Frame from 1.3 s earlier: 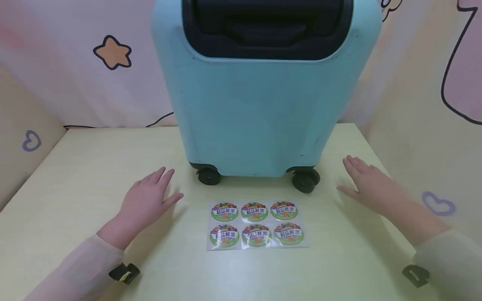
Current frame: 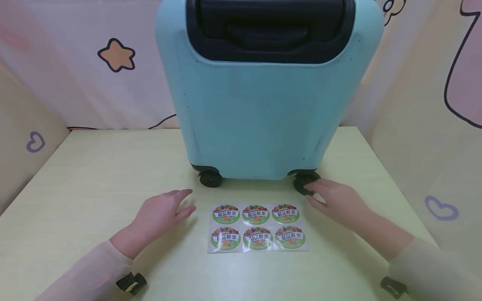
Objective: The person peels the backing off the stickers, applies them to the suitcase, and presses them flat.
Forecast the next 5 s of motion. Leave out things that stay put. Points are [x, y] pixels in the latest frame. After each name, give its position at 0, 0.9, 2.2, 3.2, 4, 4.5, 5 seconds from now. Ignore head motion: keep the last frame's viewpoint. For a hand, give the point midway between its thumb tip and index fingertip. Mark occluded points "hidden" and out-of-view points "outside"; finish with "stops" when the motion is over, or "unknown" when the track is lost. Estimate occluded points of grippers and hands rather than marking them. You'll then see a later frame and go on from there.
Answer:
left hand: [199, 197] [213, 204] [225, 203] [225, 213] [228, 213] [231, 214] [231, 211]
right hand: [305, 191] [275, 206] [262, 221] [255, 219] [237, 214] [233, 214] [232, 213]

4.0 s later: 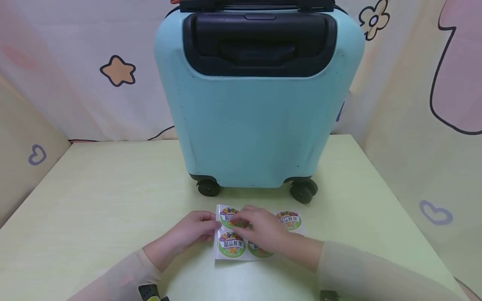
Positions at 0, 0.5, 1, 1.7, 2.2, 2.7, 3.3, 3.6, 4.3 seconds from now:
oval fruit sticker: [230, 218] [232, 218] [230, 217] [231, 217] [236, 218] [238, 214] [249, 205] [250, 204] [239, 205]
left hand: [226, 220] [229, 222] [229, 218] [229, 219] [226, 222] [224, 222] [220, 222] [218, 221] [238, 204]
right hand: [235, 221] [231, 221] [230, 220] [233, 218] [239, 214] [247, 208] [261, 199] [262, 198] [249, 198]

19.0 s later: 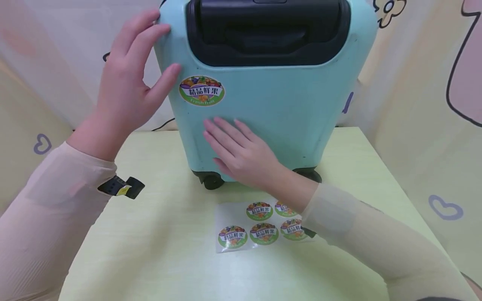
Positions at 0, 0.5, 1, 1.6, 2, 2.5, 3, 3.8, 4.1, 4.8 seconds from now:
left hand: [181, 53] [181, 88] [193, 132] [205, 173] [216, 206] [220, 223] [220, 217] [221, 211] [227, 218] [236, 233]
right hand: [214, 145] [224, 147] [234, 155] [246, 171] [242, 199] [243, 228] [243, 234] [242, 234] [243, 231] [234, 229]

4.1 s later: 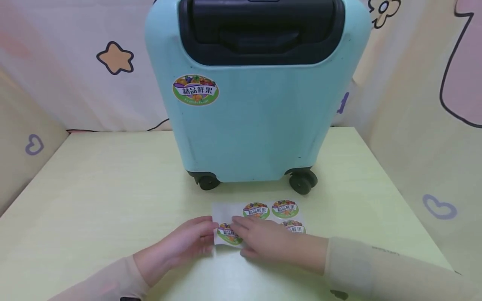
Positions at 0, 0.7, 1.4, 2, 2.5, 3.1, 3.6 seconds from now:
oval fruit sticker: [230, 234] [233, 230] [237, 219] [250, 208] [241, 206] [238, 194] [236, 187]
left hand: [223, 218] [232, 233] [224, 233] [218, 232] [228, 212] [234, 195] [228, 189]
right hand: [239, 232] [230, 230] [245, 214] [260, 200] [252, 199] [236, 197] [252, 183]

